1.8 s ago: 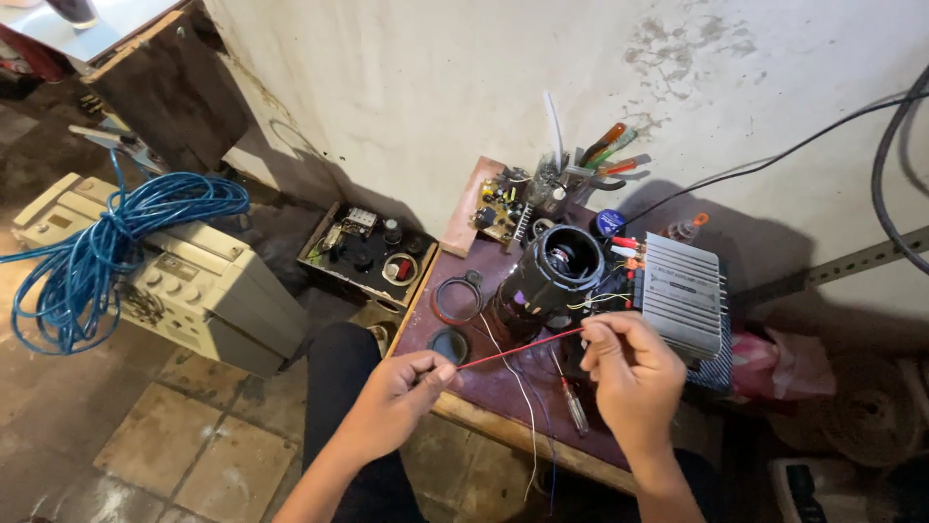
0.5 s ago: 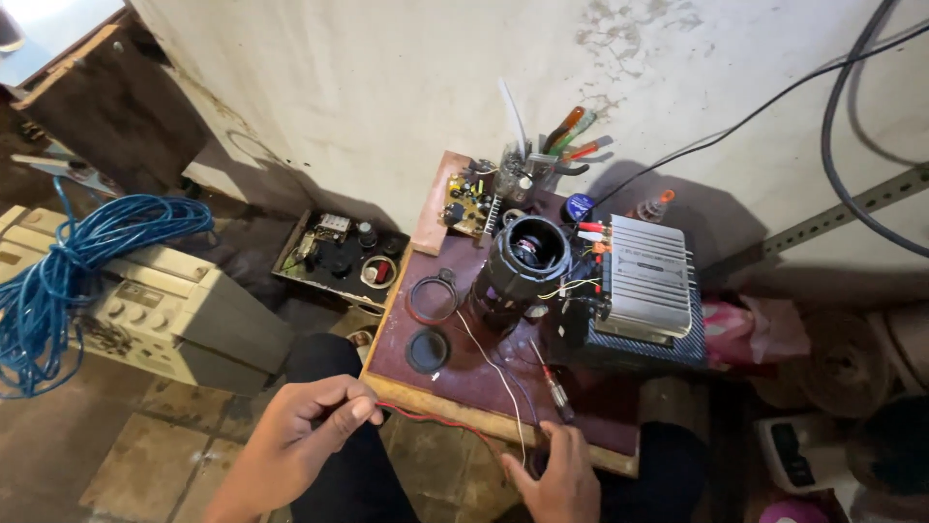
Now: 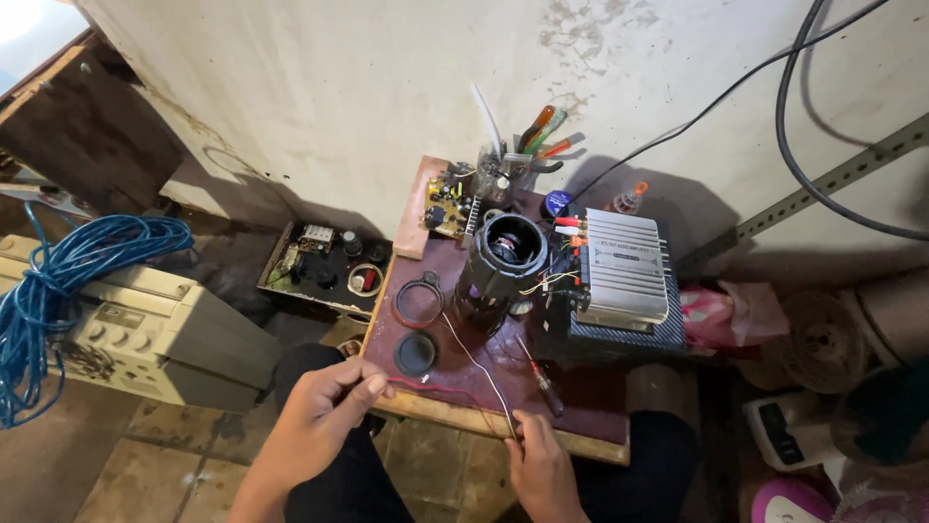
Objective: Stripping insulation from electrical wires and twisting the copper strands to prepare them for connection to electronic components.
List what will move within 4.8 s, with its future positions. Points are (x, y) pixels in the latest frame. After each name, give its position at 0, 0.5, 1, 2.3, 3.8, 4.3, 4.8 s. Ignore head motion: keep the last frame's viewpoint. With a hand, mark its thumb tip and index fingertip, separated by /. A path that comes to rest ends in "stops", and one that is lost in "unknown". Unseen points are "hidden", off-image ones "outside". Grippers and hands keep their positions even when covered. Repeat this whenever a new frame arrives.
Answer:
red wire: (453, 395) (444, 364) (451, 359) (481, 336) (459, 326) stops
white wire: (485, 375) (479, 380) (483, 377) (561, 348) (305, 332) (112, 320) (172, 317)
thin dark blue wire: (511, 389) (492, 392) (495, 393) (600, 372) (385, 363) (479, 363) (520, 360)
left hand: (379, 378)/(388, 403) (384, 347)/(390, 371) (374, 343)/(385, 365) (436, 338)/(432, 346) (283, 354)/(296, 364) (113, 330)/(129, 329) (147, 345)/(137, 330)
right hand: (511, 443)/(515, 414) (513, 445)/(513, 434) (509, 442)/(513, 438) (618, 412)/(618, 418) (459, 361)/(461, 350) (483, 394)/(480, 387) (535, 415)/(536, 409)

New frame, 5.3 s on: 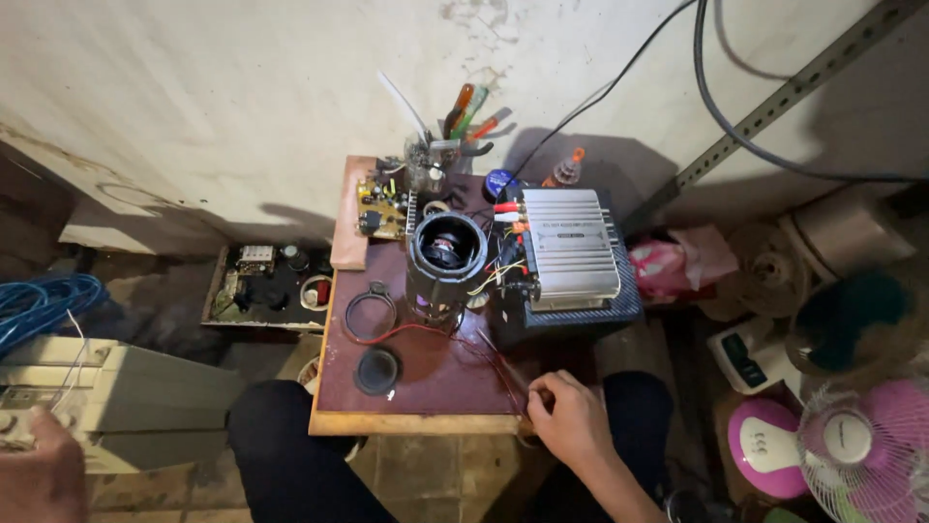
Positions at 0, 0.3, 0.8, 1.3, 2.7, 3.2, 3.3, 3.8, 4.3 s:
white wire: (84, 396) (63, 407) stops
thin dark blue wire: (496, 363) (498, 368) (500, 370) (492, 367) (480, 358) stops
right hand: (534, 398)/(534, 400) (518, 422)/(535, 422) (536, 410)/(540, 410) (537, 412)/(530, 398) (528, 376)/(529, 363) (488, 389)/(485, 366) (483, 389)/(482, 375) (495, 391)/(494, 379) (499, 390)/(496, 389)

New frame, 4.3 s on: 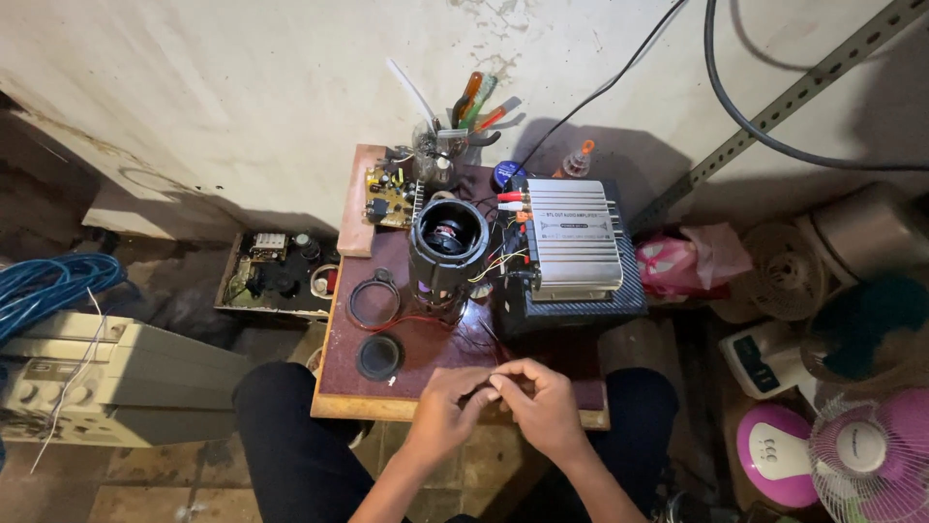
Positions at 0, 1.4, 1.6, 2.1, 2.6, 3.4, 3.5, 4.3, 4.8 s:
thin dark blue wire: (473, 349) (470, 346) (471, 348) (457, 364) (449, 360) (435, 369) (438, 370) (471, 337) (476, 336)
left hand: (496, 389)/(502, 373) (475, 374)/(487, 376) (465, 371)/(480, 375) (424, 364)/(446, 367) (421, 360)/(421, 337) (413, 354)/(412, 337) (429, 357)/(427, 341) (459, 365)/(480, 354) (456, 370)/(485, 354)
right hand: (496, 379)/(493, 378) (477, 364)/(479, 374) (488, 362)/(491, 371) (478, 383)/(481, 386) (535, 356)/(532, 346) (507, 352)/(511, 347) (508, 352)/(510, 348) (487, 366)/(486, 366) (494, 358)/(496, 368)

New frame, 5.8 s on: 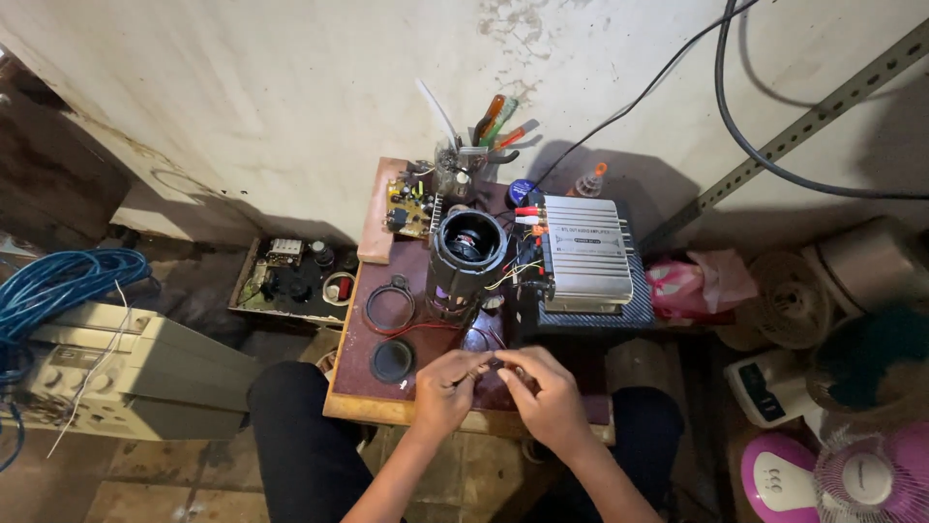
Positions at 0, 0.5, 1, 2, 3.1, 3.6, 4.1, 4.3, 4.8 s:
left hand: (470, 370)/(492, 356) (490, 364)/(498, 356) (491, 368)/(500, 360) (489, 374)/(490, 372) (493, 366)/(497, 361) stops

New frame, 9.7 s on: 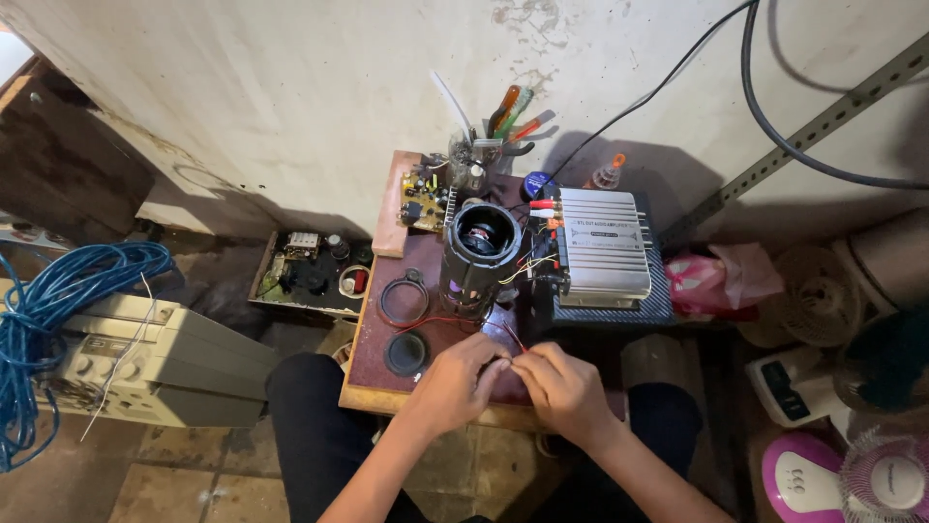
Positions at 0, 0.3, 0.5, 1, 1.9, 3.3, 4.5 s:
red wire: (446, 318) (446, 318) (446, 318) (446, 318) (446, 318) (446, 320) (470, 319)
left hand: (502, 362)/(507, 363) (502, 364)/(510, 359) (501, 361)/(505, 358) (502, 371)/(509, 353) (457, 356)/(469, 350) (504, 391)/(500, 382) (514, 359)/(516, 355)
right hand: (519, 366)/(517, 362) (516, 362)/(521, 372) (517, 365)/(517, 375) (528, 361)/(524, 367) (541, 374)/(543, 365) (533, 393)/(528, 383) (529, 373)/(529, 367)

